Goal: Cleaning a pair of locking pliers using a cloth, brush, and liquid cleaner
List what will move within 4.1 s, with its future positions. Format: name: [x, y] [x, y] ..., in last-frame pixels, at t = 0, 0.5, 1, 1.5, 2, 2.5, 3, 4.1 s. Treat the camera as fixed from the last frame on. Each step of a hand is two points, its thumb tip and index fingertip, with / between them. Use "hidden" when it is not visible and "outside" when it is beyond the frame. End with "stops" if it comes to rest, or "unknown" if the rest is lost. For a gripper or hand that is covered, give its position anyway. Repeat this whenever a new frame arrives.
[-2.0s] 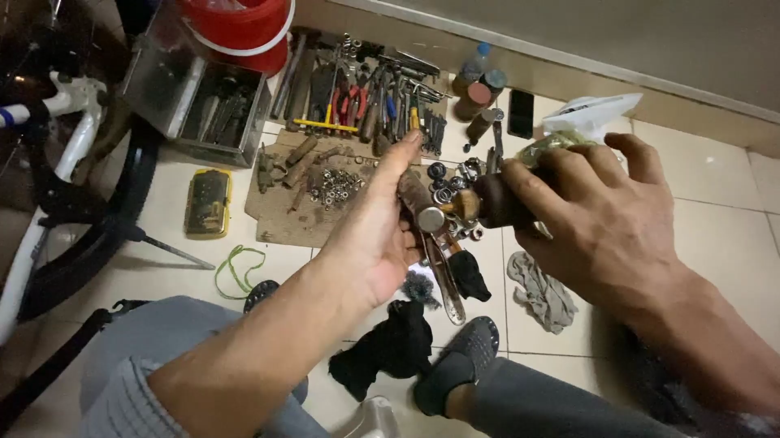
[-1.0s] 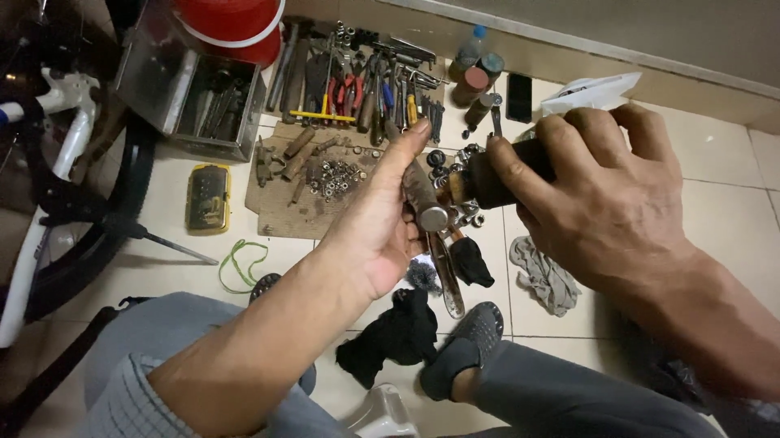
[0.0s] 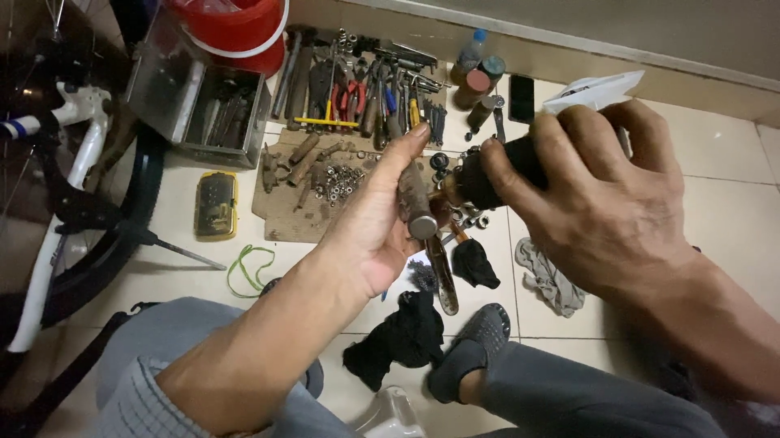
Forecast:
metal locking pliers: [423, 221] [418, 216] [423, 158] [425, 153] [425, 153] [423, 155] [422, 160] [440, 199]
dark squeeze bottle with nozzle: [500, 174] [516, 182] [519, 223] [499, 219] [490, 223] [528, 238] [509, 232] [523, 272]
left hand: [419, 138]/[439, 146] [410, 133]/[426, 155] [393, 116]/[438, 148] [394, 121]/[438, 150] [393, 124]/[443, 139] [385, 126]/[430, 162] [384, 126]/[431, 162] [426, 152]/[443, 169]
right hand: [526, 153]/[494, 134] [535, 206]/[511, 138] [522, 236]/[533, 177] [498, 225]/[517, 178] [484, 226]/[506, 177] [528, 248]/[549, 191] [514, 255]/[529, 186] [532, 300]/[538, 233]

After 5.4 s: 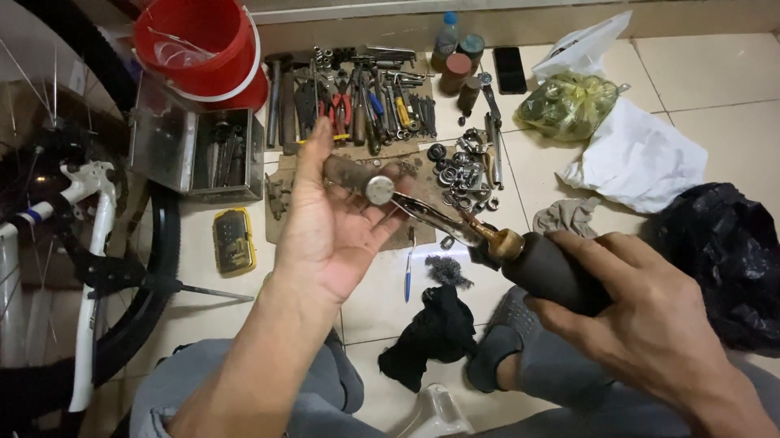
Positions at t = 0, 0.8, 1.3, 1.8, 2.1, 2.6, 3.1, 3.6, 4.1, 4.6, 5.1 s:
metal locking pliers: [388, 195] [392, 196] [377, 187] [366, 166] [343, 194] [289, 204] [312, 194] [319, 177] [313, 170] stops
dark squeeze bottle with nozzle: [551, 271] [502, 257] [513, 257] [538, 182] [527, 208] [508, 223] [499, 211] stops
blue and white toothbrush: [408, 268] [408, 268] [408, 268] [408, 268] [408, 268] [408, 268] [396, 248] [398, 176] [344, 195] [363, 206] [383, 208]
left hand: [319, 137]/[355, 160] [340, 140]/[375, 162] [321, 140]/[374, 168] [310, 120]/[354, 134] [286, 136]/[314, 147] [252, 154]/[280, 181] [272, 133]/[293, 157] [261, 134]/[297, 152] [270, 129]/[307, 155] [280, 134]/[308, 145] [263, 129]/[308, 147]
right hand: [547, 312]/[558, 236] [510, 291]/[511, 222] [532, 289]/[530, 213] [527, 212]/[553, 159] [522, 221]/[549, 199] [507, 250]/[528, 231] [385, 289]/[405, 288] [422, 214]/[421, 200] [423, 234]/[416, 221] [445, 237]/[438, 221] [454, 237]/[452, 222]

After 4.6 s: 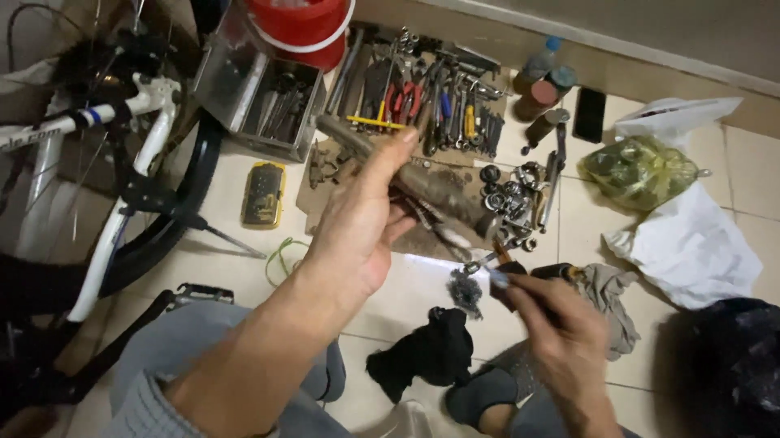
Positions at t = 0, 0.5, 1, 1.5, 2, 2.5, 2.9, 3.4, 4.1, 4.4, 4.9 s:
metal locking pliers: [417, 189] [419, 190] [417, 188] [427, 194] [424, 203] [426, 209] [437, 214] [430, 219] [444, 249] [450, 242] [428, 247]
blue and white toothbrush: [487, 270] [506, 281] [506, 283] [506, 290] [603, 298] [674, 322] hidden [575, 336] [509, 306] [498, 258] [534, 261]
left hand: [402, 145]/[417, 160] [390, 136]/[414, 161] [383, 132]/[398, 124] [410, 149]/[426, 151] [385, 136]/[417, 170] [395, 153]/[434, 182] [392, 144]/[433, 183] [391, 137]/[442, 190] [435, 164]/[461, 204] [426, 155]/[460, 206] [439, 177]/[466, 190]
right hand: [510, 296]/[509, 278] [519, 301]/[522, 284] [521, 294]/[523, 280] [515, 292]/[514, 279] [534, 299]/[531, 277] [524, 303]/[533, 286] [537, 318]/[544, 297] [548, 308]/[550, 283] [569, 300]/[559, 299] [559, 242]/[567, 231] [597, 279]/[579, 262]

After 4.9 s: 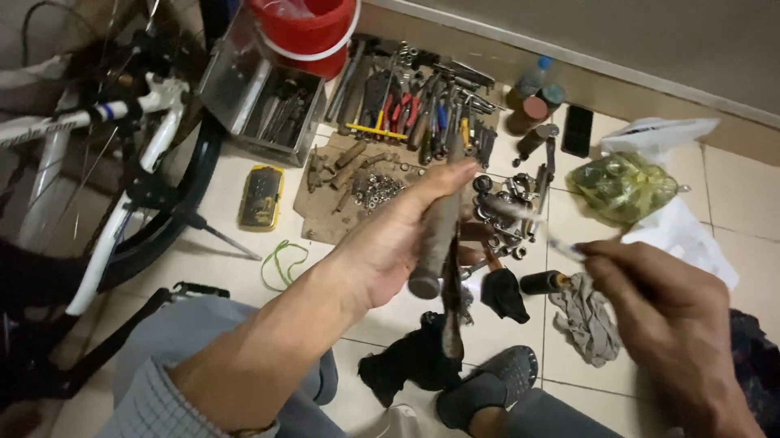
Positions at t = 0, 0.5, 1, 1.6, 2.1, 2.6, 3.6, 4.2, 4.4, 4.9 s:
metal locking pliers: [444, 237] [457, 245] [452, 240] [514, 215] [496, 213] [470, 229] [432, 240] [455, 247] [467, 241] [494, 238]
dark squeeze bottle with nozzle: [542, 283] [542, 283] [542, 283] [542, 283] [542, 283] [542, 283] [542, 283] [545, 283] [564, 263] [609, 222]
blue and white toothbrush: [555, 243] [562, 261] [629, 271] [535, 304] [518, 300] [558, 306] [503, 302] [480, 307] stops
left hand: [461, 170]/[479, 185] [488, 195]/[488, 223] [476, 186]/[483, 194] [465, 212]/[517, 257] [458, 224]/[481, 239] [435, 236]/[445, 250] [413, 243]/[424, 246] [431, 252]/[445, 261] [438, 249]/[451, 265] [469, 255]/[478, 268]
right hand: [596, 275]/[580, 259] [571, 289]/[566, 281] [578, 288]/[553, 288] [467, 335]/[447, 312] [463, 332]/[442, 310] [507, 318]/[463, 312] [475, 311]/[486, 324] [526, 292]/[548, 293] [552, 275]/[570, 267] [605, 256]/[610, 193]

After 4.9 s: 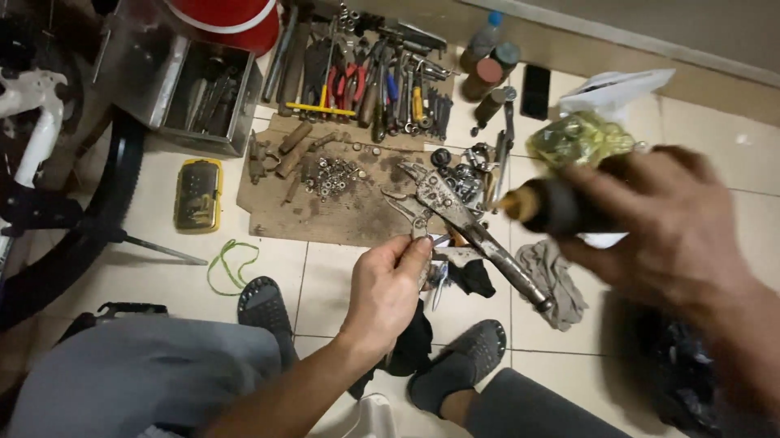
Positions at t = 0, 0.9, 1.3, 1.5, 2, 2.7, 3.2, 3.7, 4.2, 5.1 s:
metal locking pliers: [451, 225] [470, 218] [477, 223] [478, 224] [478, 220] [485, 212] [459, 251] [438, 257] [443, 264] [442, 274]
dark squeeze bottle with nozzle: [567, 207] [560, 244] [564, 248] [563, 249] [568, 254] [635, 367] [638, 413] [702, 415] [734, 421] outside
left hand: [425, 246]/[437, 259] [455, 262]/[452, 249] [454, 264]/[453, 248] [455, 264]/[454, 253] [453, 260]/[452, 249] [441, 247]/[451, 226] [436, 245]/[449, 247] [438, 269]/[461, 254] [440, 282]/[458, 262] [429, 274]/[441, 272]
right hand: [565, 232]/[566, 165] [557, 261]/[549, 180] [568, 265]/[561, 188] [568, 265]/[559, 187] [574, 269]/[564, 193] [626, 378]/[601, 306] [564, 393]/[581, 320] [572, 349]/[601, 283] [568, 340]/[599, 261] [627, 291]/[607, 244]

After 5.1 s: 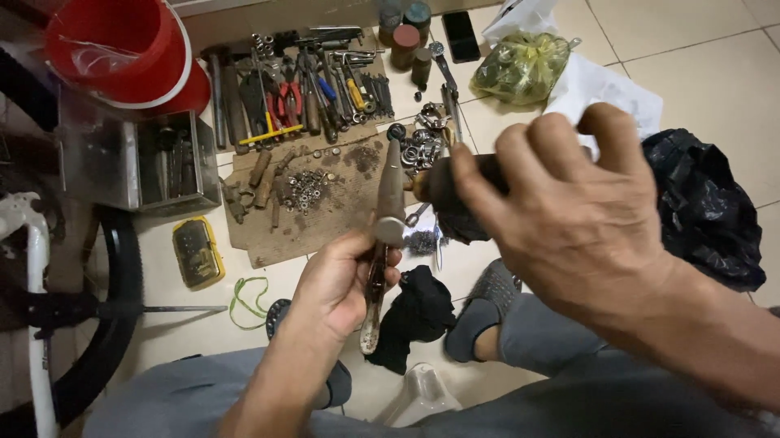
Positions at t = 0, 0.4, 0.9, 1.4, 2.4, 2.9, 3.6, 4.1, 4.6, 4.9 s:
metal locking pliers: [385, 229] [373, 229] [377, 229] [366, 207] [374, 214] [377, 221] [380, 226] stops
dark squeeze bottle with nozzle: [466, 185] [460, 195] [455, 198] [503, 215] [485, 293] [471, 291] [468, 286] [460, 236] [442, 239] [445, 241]
left hand: [371, 233]/[387, 228] [373, 234]/[396, 220] [372, 238]/[389, 229] [370, 231]/[394, 220] [356, 216]/[362, 214] [362, 218]/[365, 221] [371, 220]/[362, 234] [371, 230]/[373, 237] [382, 240]/[378, 244] [383, 240]/[378, 243]
right hand: [500, 167]/[465, 134] [483, 182]/[459, 146] [478, 186]/[453, 151] [507, 249]/[502, 170] [477, 309]/[463, 283] [460, 290]/[452, 280] [445, 280]/[459, 293] [472, 264]/[466, 200] [453, 269]/[457, 211] [454, 271]/[461, 217]

